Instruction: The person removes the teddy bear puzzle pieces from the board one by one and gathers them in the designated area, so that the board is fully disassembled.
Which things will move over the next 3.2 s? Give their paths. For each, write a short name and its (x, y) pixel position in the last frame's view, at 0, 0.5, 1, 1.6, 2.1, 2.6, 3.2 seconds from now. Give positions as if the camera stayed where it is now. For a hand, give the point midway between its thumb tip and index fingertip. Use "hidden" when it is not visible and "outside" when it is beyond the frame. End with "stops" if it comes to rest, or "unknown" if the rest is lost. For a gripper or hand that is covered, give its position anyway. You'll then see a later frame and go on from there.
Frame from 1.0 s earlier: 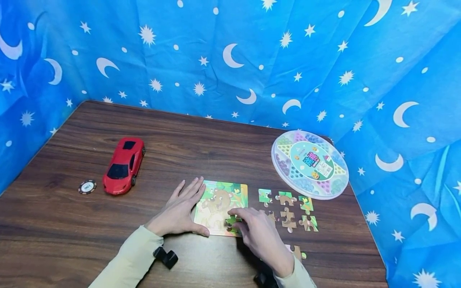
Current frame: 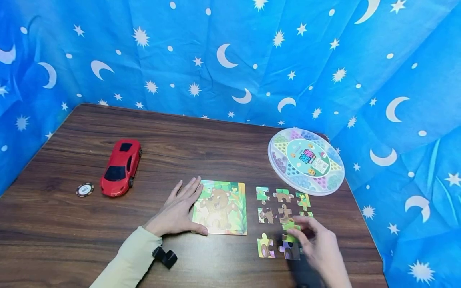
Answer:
green corner jigsaw puzzle piece: (291, 231) (315, 253) (315, 252) (314, 251) (313, 250) (316, 251) (321, 253)
right hand: (293, 224) (318, 246) (318, 246) (316, 244) (317, 243) (318, 245) (325, 246)

